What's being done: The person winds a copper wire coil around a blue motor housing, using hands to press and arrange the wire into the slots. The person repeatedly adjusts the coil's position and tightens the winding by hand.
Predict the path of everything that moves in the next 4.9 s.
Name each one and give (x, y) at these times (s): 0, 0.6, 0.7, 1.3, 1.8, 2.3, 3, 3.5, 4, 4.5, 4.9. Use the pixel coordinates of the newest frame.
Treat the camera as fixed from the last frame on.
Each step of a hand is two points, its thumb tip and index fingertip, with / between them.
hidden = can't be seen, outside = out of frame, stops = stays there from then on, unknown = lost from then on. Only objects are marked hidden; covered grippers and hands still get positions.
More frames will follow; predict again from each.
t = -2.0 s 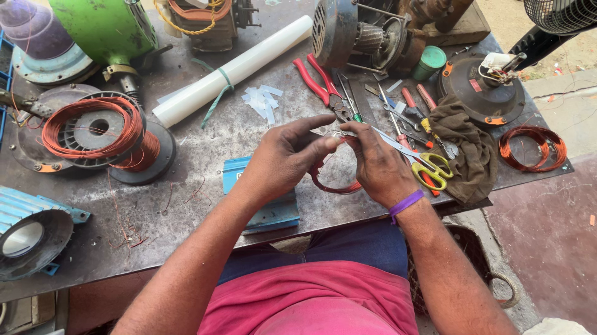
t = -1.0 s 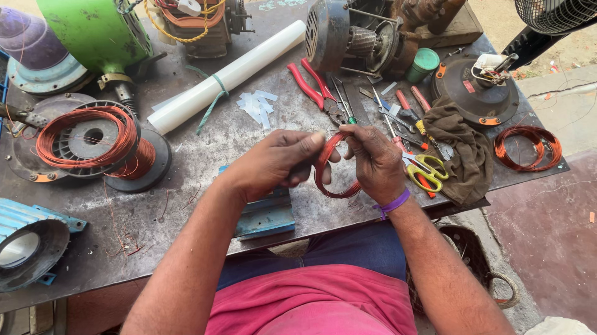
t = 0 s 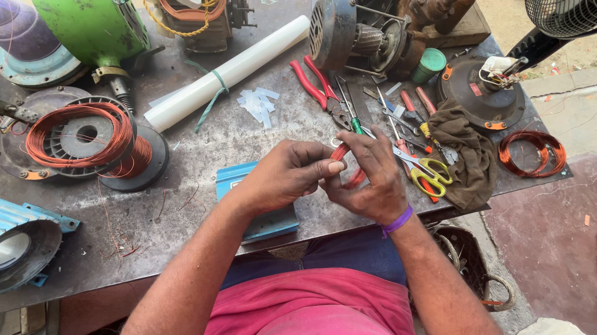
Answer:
copper wire coil: (346, 166) (342, 166) (342, 166) (339, 168) (342, 169) (346, 155) (346, 156) (348, 151) (344, 159) (341, 188) (337, 165)
left hand: (341, 166)/(338, 177) (327, 150)/(335, 161) (327, 146)/(332, 161) (324, 145)/(331, 157) (328, 152)/(332, 164) (319, 136)/(326, 151) (322, 138)/(330, 150) (329, 139)/(337, 149) (319, 130)/(332, 156) (332, 157)/(331, 178) (315, 136)/(324, 157)
right hand: (328, 177)/(342, 135) (321, 195)/(356, 132) (323, 191)/(350, 137) (331, 204)/(349, 148) (345, 149)/(340, 151) (358, 156)/(363, 140) (323, 185)/(327, 169) (324, 172)/(324, 167) (321, 177)/(321, 168) (342, 163)/(345, 146) (363, 170)/(364, 151)

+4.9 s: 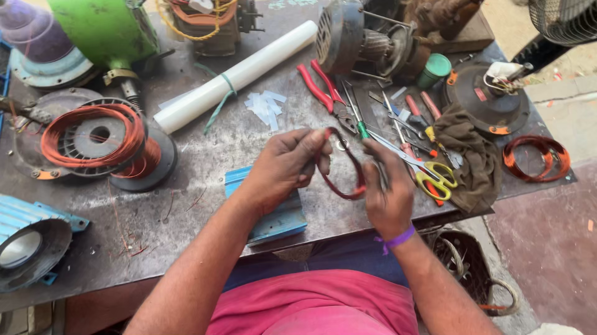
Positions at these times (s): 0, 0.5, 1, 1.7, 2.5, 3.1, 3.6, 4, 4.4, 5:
copper wire coil: (340, 164) (344, 169) (346, 165) (337, 163) (331, 153) (346, 173) (344, 194) (338, 210) (328, 218) (329, 215)
blue finned motor housing: (265, 205) (265, 205) (265, 205) (265, 205) (265, 205) (265, 205) (273, 215) (252, 231) (261, 225) (204, 239)
left hand: (319, 136)/(328, 156) (331, 161)/(339, 158) (338, 167)/(333, 160) (337, 159)/(354, 143) (335, 150)/(350, 145) (294, 203)/(283, 138) (275, 249)/(281, 175) (264, 265)/(272, 254) (192, 242)/(189, 225) (189, 255)/(196, 242)
right hand: (366, 169)/(368, 150) (340, 199)/(341, 194) (330, 197)/(338, 180) (351, 189)/(347, 177) (325, 177)/(318, 168) (334, 196)/(332, 187) (341, 218)/(334, 211) (326, 237)/(321, 228) (308, 236)/(306, 223) (307, 237)/(309, 226)

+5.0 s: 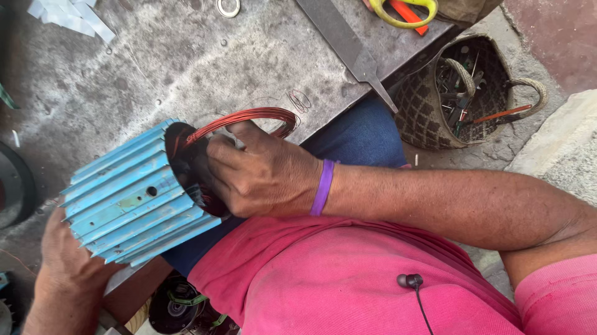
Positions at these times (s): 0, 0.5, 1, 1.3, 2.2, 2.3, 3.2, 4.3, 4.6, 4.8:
copper wire coil: (238, 128) (211, 137) (196, 153) (194, 160) (173, 152) (179, 146) (192, 156) (180, 154) stops
blue finned motor housing: (145, 194) (127, 204) (121, 206) (124, 204) (124, 202) (127, 198) (148, 200) (126, 204) (88, 223) (88, 223)
white insulation strip: hidden hidden hidden hidden hidden hidden hidden (248, 157) (232, 249) (221, 256)
left hand: (133, 223)/(133, 205) (129, 205)/(114, 171) (119, 209)/(94, 177) (116, 213)/(91, 183) (107, 225)/(86, 197) (110, 231)/(80, 209) (151, 197)/(148, 191) (113, 226)/(111, 227) (220, 274)/(184, 262) (229, 258)/(215, 248)
right hand: (217, 176)/(215, 158) (213, 179)/(200, 165) (206, 191)/(204, 179) (214, 190)/(220, 181) (204, 163)/(206, 171) (202, 165)/(212, 175) (226, 196)/(192, 202) (275, 180)/(262, 166) (248, 248)/(245, 240) (232, 262)/(221, 256)

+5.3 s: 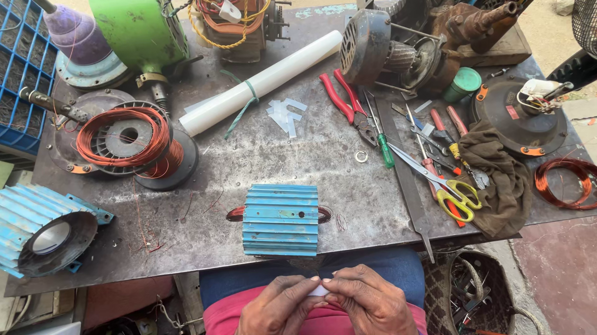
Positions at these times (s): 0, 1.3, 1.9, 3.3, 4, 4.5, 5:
white insulation strip: (319, 290) (329, 297) (325, 244) hidden hidden hidden hidden
left hand: (317, 301)/(315, 279) (310, 306)/(321, 290) (227, 262)/(223, 256) (245, 228)/(240, 219) (247, 227)/(244, 218) (234, 213)/(240, 207) (250, 223)/(252, 201)
right hand: (328, 298)/(328, 282) (341, 299)/(337, 289) (338, 258)/(338, 243) (313, 231)/(316, 221) (312, 234)/(305, 223) (321, 230)/(320, 219) (317, 226)/(322, 217)

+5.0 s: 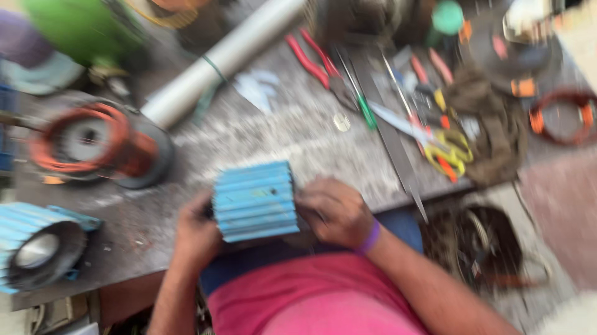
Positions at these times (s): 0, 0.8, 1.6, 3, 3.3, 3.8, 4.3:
copper wire coil: hidden hidden (252, 196) hidden hidden hidden (327, 184)
blue finned motor housing: (256, 201) (267, 208) (264, 210) (258, 202) (255, 203) (261, 213) (278, 193)
left hand: (234, 211)/(233, 190) (255, 213)/(262, 206) (227, 212)/(230, 202) (224, 206)/(226, 185) (228, 205)/(221, 192) (239, 193)/(237, 191) (264, 189)/(264, 181)
right hand: (296, 207)/(298, 198) (290, 197)/(282, 186) (287, 195)/(283, 187) (289, 182)/(285, 173) (289, 196)/(280, 185) (286, 195)/(284, 184) (305, 169)/(298, 164)

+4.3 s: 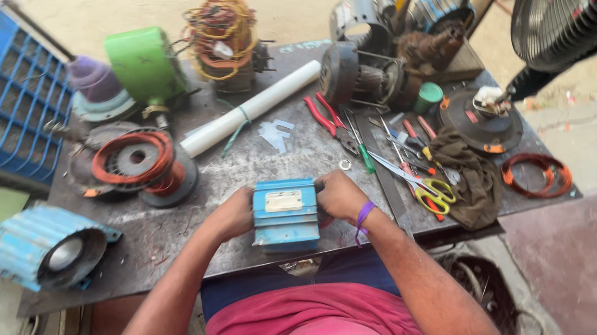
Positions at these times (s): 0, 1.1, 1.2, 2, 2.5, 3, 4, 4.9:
copper wire coil: (324, 221) (296, 226) (294, 226) (285, 229) (297, 229) (292, 235) (296, 244) hidden
blue finned motor housing: (285, 214) (273, 196) (271, 197) (258, 205) (273, 211) (272, 217) (271, 222) (285, 213)
left hand: (272, 213)/(271, 208) (246, 199)/(244, 189) (246, 200)/(243, 189) (219, 174)/(222, 179) (256, 200)/(256, 193) (251, 210)/(251, 204) (242, 209)/(248, 203) (261, 196)/(263, 197)
right hand: (308, 197)/(302, 193) (319, 196)/(316, 190) (319, 193)/(316, 190) (317, 197)/(309, 188) (315, 195)/(311, 189) (306, 200)/(305, 196) (321, 208)/(321, 207) (317, 193)/(314, 186)

